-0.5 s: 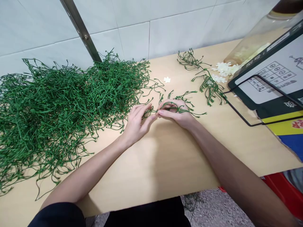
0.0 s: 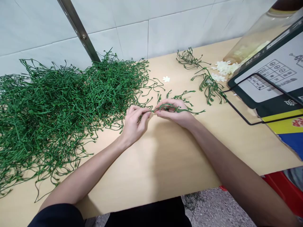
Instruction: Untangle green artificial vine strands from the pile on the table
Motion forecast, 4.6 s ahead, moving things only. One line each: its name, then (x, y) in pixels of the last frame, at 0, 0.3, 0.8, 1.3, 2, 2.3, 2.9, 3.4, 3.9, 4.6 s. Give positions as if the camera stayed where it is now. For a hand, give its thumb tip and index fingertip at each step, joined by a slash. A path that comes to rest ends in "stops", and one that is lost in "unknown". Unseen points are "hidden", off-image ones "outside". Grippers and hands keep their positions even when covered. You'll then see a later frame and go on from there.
green artificial vine strand: (174, 106) (173, 107) (173, 107) (173, 108) (173, 109) (174, 106) (175, 106) (182, 101) (208, 99) (174, 113)
left hand: (149, 113)/(151, 113) (153, 116)/(155, 114) (152, 114)/(153, 111) (151, 114)/(151, 116) (151, 114)/(149, 120) (153, 118)/(151, 124) (157, 120)/(158, 113) (148, 113)/(147, 107) (158, 123)/(154, 104) (161, 124)/(159, 128)
right hand: (155, 112)/(156, 109) (157, 107)/(159, 113) (153, 116)/(154, 109) (153, 115)/(151, 115) (154, 114)/(152, 114) (156, 108)/(155, 109) (153, 111)/(157, 105) (188, 89)/(168, 95) (300, 25)/(216, 68) (208, 73)/(181, 92)

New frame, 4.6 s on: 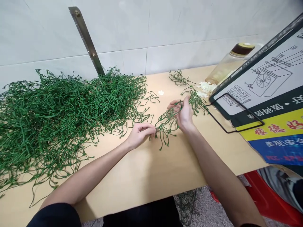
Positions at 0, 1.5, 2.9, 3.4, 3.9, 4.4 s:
green artificial vine strand: (168, 121) (163, 131) (174, 138) (172, 147) (170, 144) (172, 137)
left hand: (157, 129)/(156, 133) (159, 129)/(152, 129) (157, 127)/(157, 128) (153, 124)/(153, 121) (153, 124)/(153, 124) (151, 122)/(149, 124)
right hand: (193, 92)/(173, 104) (163, 107)/(164, 105) (167, 102)/(157, 108) (158, 108)/(142, 118) (157, 109)/(147, 115) (158, 117)/(158, 116)

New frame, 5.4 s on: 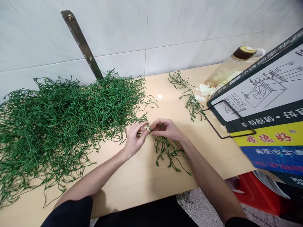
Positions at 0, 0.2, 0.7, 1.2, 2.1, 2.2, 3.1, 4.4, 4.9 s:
left hand: (149, 131)/(148, 123) (149, 131)/(152, 125) (150, 131)/(151, 132) (147, 130)/(150, 134) stops

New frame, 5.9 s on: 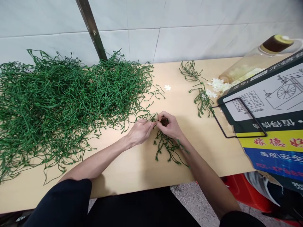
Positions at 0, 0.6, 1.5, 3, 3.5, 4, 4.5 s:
green artificial vine strand: (166, 143) (166, 136) (168, 141) (170, 141) (173, 143) (169, 142) (169, 135)
left hand: (155, 123)/(149, 131) (142, 113)/(143, 104) (148, 120)/(151, 121) (150, 120)/(148, 124) (150, 121)/(149, 127) (150, 122)/(149, 128) (140, 112)/(141, 104)
right hand: (156, 124)/(161, 123) (156, 118)/(159, 115) (157, 120)/(159, 117) (157, 124)/(160, 122) (157, 126)/(167, 125) (154, 122)/(165, 124) (163, 112)/(167, 113)

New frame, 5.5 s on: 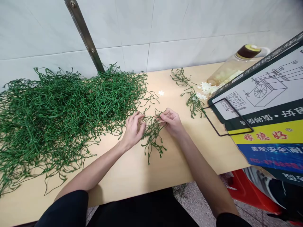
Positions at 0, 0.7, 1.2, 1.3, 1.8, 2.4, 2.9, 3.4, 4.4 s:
green artificial vine strand: (154, 134) (160, 132) (155, 136) (155, 137) (151, 142) (154, 138) (152, 141) (153, 141) (161, 140)
left hand: (144, 124)/(145, 118) (147, 125)/(151, 118) (149, 125)/(152, 123) (147, 123)/(149, 119) (149, 128)/(156, 122) (147, 125)/(152, 124) (145, 125)/(150, 123) (150, 128)/(149, 128) (148, 127)/(147, 129)
right hand: (160, 115)/(163, 116) (163, 114)/(162, 109) (158, 121)/(162, 120) (158, 122)/(162, 120) (159, 127)/(162, 125) (171, 114)/(166, 119) (150, 128)/(148, 128) (151, 127)/(150, 129) (152, 127)/(161, 131)

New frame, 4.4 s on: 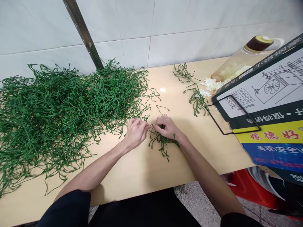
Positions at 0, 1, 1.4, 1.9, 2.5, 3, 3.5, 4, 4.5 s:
green artificial vine strand: (162, 139) (157, 140) (151, 138) (155, 142) stops
left hand: (149, 125)/(148, 128) (151, 128)/(153, 121) (148, 126)/(152, 122) (148, 125)/(151, 124) (151, 128)/(153, 123) (150, 126)/(152, 125) (150, 126)/(153, 125) (150, 127)/(152, 126) (152, 129)/(152, 117)
right hand: (153, 125)/(163, 130) (153, 123)/(151, 127) (154, 124)/(152, 129) (153, 124)/(159, 130) (152, 124)/(150, 128) (153, 122)/(152, 128) (153, 124)/(152, 127) (153, 125)/(154, 130) (153, 121)/(154, 129)

